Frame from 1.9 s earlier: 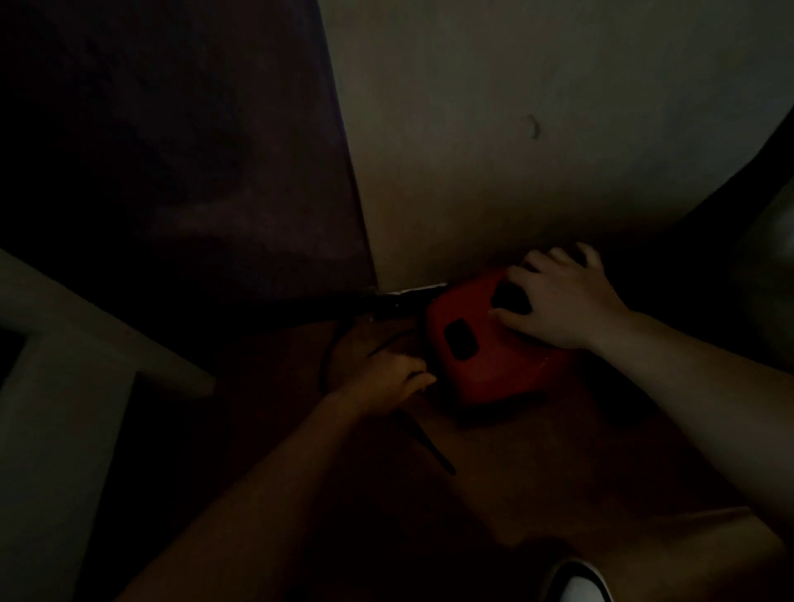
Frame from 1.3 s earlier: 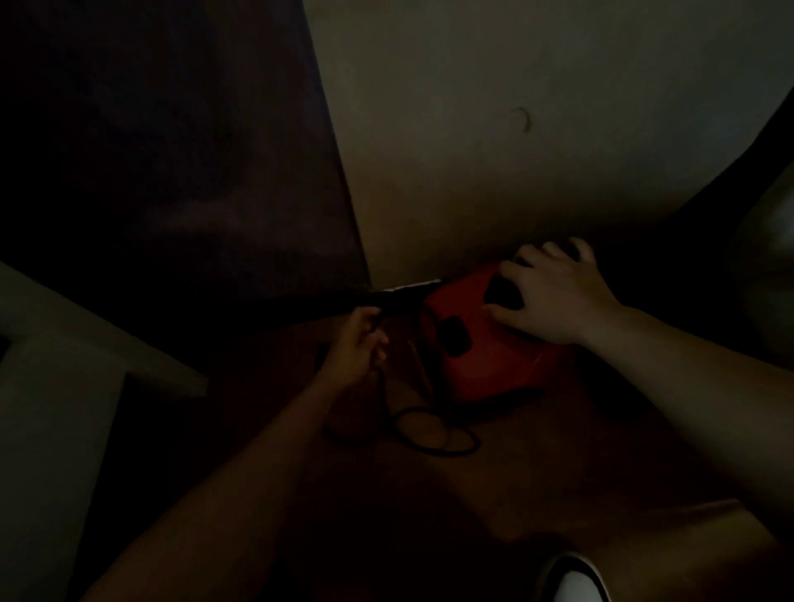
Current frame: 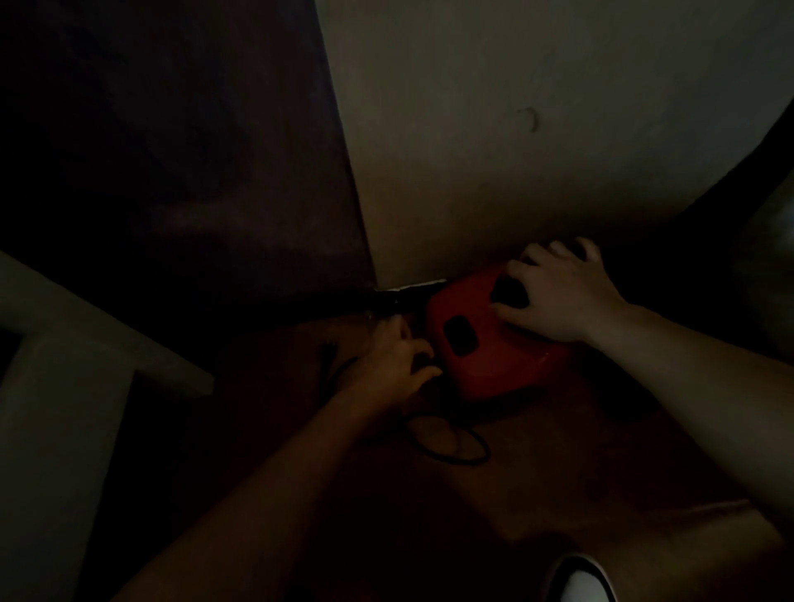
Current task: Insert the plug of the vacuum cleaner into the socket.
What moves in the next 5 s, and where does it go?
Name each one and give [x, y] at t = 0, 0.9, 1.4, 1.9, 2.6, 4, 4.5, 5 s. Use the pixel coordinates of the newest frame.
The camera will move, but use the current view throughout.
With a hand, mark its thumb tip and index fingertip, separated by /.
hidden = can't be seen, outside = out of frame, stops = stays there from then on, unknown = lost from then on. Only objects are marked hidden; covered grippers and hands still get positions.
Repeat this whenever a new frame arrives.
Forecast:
black power cord with plug: [409, 425] [390, 422] [353, 391] [269, 341] [297, 81] outside outside outside
left hand: [436, 364]/[429, 352] [369, 309]/[375, 315] [292, 368]/[300, 355] [229, 183]/[224, 169] [321, 107]/[282, 54] outside/[296, 19] [188, 35]/[157, 57] unknown
right hand: [489, 304]/[503, 271] [487, 303]/[501, 272] [487, 303]/[500, 269] [489, 303]/[500, 272] [335, 112]/[299, 76] outside unknown

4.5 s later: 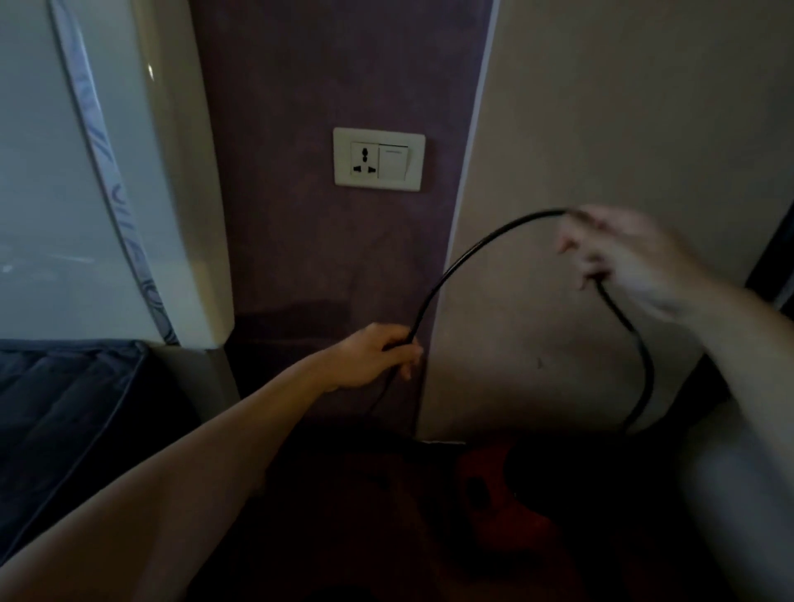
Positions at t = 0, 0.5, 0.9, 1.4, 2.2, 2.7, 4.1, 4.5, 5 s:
black power cord with plug: [453, 268] [437, 254] [440, 313] [462, 290] [366, 183] [345, 179] [369, 168] [372, 167] [377, 167]
left hand: [417, 351]/[413, 365] [429, 244]/[435, 233] [400, 242]/[419, 229] [435, 273]/[440, 292] [364, 186]/[364, 190] [349, 181]/[339, 185] [370, 165]/[360, 182] [370, 169]/[359, 178] [389, 85]/[352, 89]
right hand: [565, 217]/[568, 243] [523, 296]/[517, 243] [457, 352]/[448, 347] [459, 296]/[476, 281] [469, 184]/[457, 118] [423, 186]/[405, 125] [419, 181]/[409, 121] [422, 185]/[406, 128] [462, 132]/[430, 96]

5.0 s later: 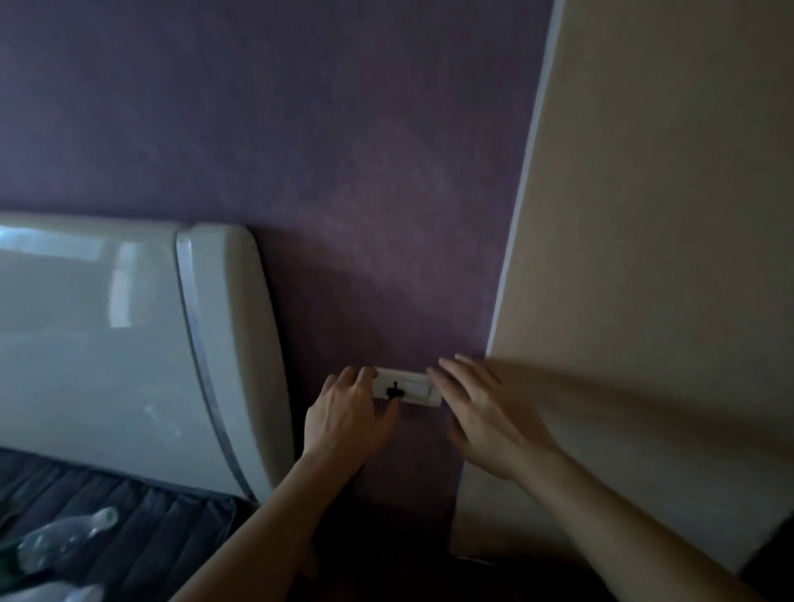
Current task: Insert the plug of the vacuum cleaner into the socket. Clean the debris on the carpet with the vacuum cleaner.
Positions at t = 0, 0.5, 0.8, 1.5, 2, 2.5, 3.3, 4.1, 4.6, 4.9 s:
left hand: [401, 396]/[378, 376] [452, 319]/[437, 246] [658, 407]/[576, 278] outside outside outside outside unknown
right hand: [458, 428]/[440, 376] [521, 322]/[522, 262] [767, 449]/[714, 308] outside outside outside outside unknown

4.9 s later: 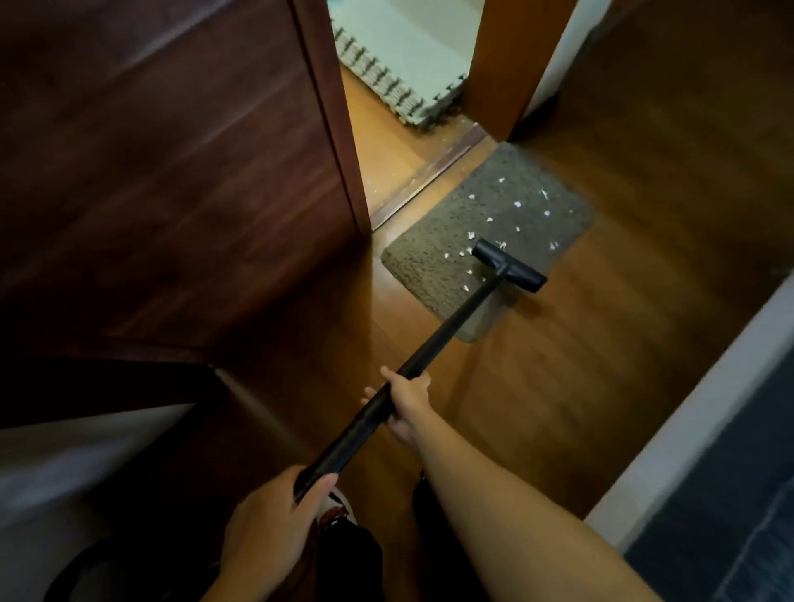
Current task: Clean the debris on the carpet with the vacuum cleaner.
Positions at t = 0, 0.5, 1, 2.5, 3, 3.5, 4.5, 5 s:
black vacuum wand with hose and floor nozzle: [416, 364] [391, 382] [378, 409] hidden hidden [381, 434] [412, 368] [431, 352]
left hand: [335, 465]/[326, 497] [336, 480]/[339, 486] [330, 500]/[334, 480] outside [256, 595]/outside [262, 572]/[236, 569] [381, 445]/[385, 459] [401, 425]/[407, 441]
right hand: [379, 371]/[417, 367] [347, 427]/[383, 404] [331, 462]/[368, 436] unknown

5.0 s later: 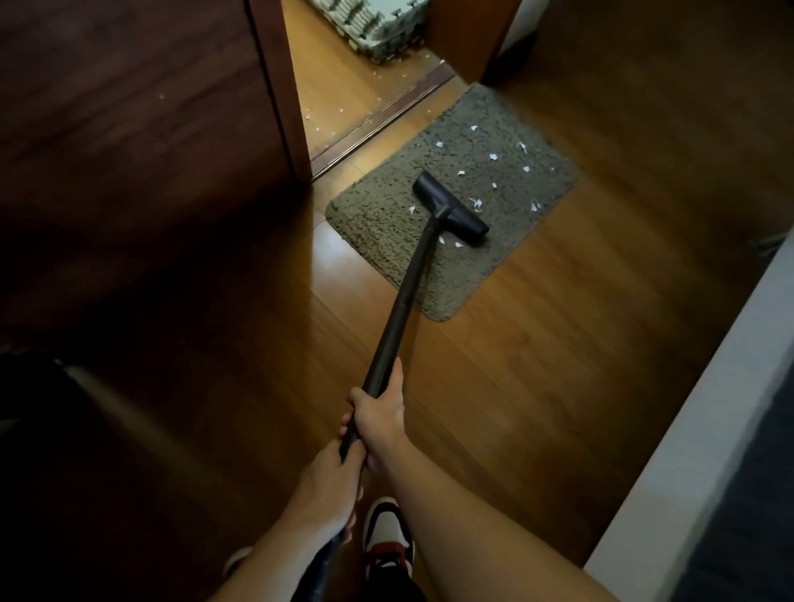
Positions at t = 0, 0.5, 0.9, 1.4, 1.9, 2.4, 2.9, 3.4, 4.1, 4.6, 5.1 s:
black vacuum wand with hose and floor nozzle: [397, 323] [332, 369] [294, 387] [345, 349] [391, 297] [350, 346] [317, 383] [359, 310] [354, 304] [277, 379] [351, 374]
left hand: [352, 434]/[362, 461] [249, 495]/[266, 509] [207, 542]/[216, 566] [303, 475]/[299, 491] [360, 402]/[362, 422] [302, 476]/[301, 495] [261, 519]/[265, 528] [328, 432]/[337, 452] [319, 413]/[329, 435] [224, 518]/[224, 552] [297, 501]/[296, 530]
right hand: [350, 395]/[394, 354] [262, 451]/[327, 407] [220, 483]/[284, 443] [295, 430]/[344, 388] [346, 359]/[388, 330] [300, 426]/[317, 411] [264, 463]/[282, 447] [323, 384]/[334, 373] [316, 371]/[328, 364] [231, 451]/[245, 440] [297, 439]/[309, 438]

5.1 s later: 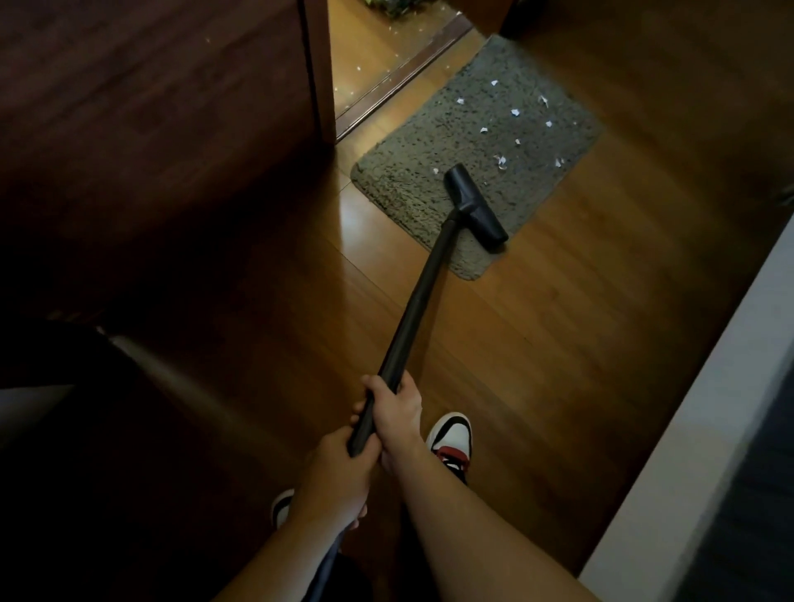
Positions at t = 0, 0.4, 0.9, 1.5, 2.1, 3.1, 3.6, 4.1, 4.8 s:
black vacuum wand with hose and floor nozzle: [413, 315] [489, 272] [458, 292] [385, 324] [483, 271] [381, 330] [378, 298] [442, 222] [394, 269]
left hand: [376, 432]/[377, 459] [465, 373]/[469, 399] [426, 401]/[429, 422] [346, 455]/[349, 485] [463, 370]/[466, 392] [334, 463]/[338, 487] [355, 421]/[361, 446] [432, 317]/[441, 339] [368, 377]/[379, 400]
right hand: [363, 381]/[373, 380] [445, 333]/[453, 332] [413, 357]/[421, 353] [335, 398]/[348, 389] [440, 330]/[448, 328] [334, 399]/[347, 392] [340, 370]/[352, 360] [410, 287]/[418, 285] [358, 337]/[369, 330]

